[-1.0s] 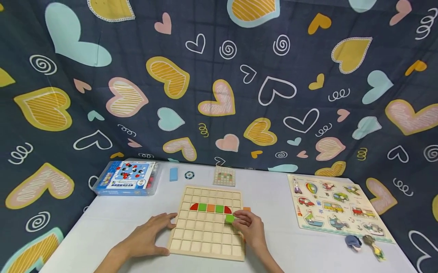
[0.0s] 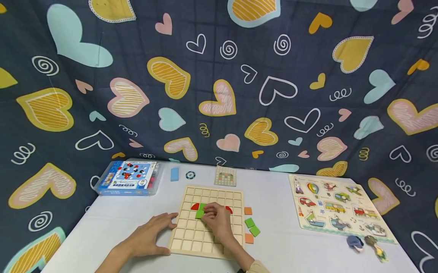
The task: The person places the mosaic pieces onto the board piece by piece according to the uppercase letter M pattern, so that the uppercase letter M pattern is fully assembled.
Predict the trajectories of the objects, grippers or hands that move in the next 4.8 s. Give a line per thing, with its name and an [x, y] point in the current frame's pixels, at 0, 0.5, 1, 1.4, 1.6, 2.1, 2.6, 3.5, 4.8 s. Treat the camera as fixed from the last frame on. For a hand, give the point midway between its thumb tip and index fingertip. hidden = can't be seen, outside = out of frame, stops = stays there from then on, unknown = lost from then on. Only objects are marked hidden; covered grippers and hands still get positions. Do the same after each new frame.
orange square tile: [248, 211] [248, 211] [248, 211] [248, 211] [248, 211] [248, 210] [234, 214] [197, 223] [191, 224]
right hand: [199, 214] [196, 214] [196, 213] [224, 211] [246, 209] [247, 210] [233, 213] [196, 223] [242, 217]

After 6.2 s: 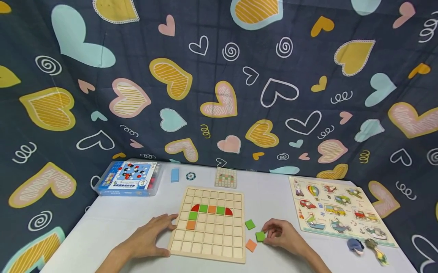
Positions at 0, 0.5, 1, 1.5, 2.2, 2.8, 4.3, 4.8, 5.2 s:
green square tile: [260, 237] [251, 224] [228, 219] [219, 217] [211, 217] stops
green square tile: [250, 224] [250, 224] [250, 224] [250, 224] [250, 224] [251, 224] [252, 221] [252, 221] [241, 221]
right hand: [260, 236] [250, 226] [228, 220] [217, 218] [218, 215] [249, 222] [252, 237] [252, 222] [242, 221]

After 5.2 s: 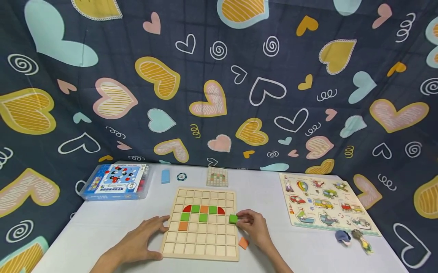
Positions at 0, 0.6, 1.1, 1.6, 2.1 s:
green square tile: [233, 219] [221, 219] stops
orange square tile: [244, 243] [244, 243] [244, 243] [245, 238] [243, 230]
right hand: [234, 220] [223, 218] [238, 238] [243, 240] [244, 231]

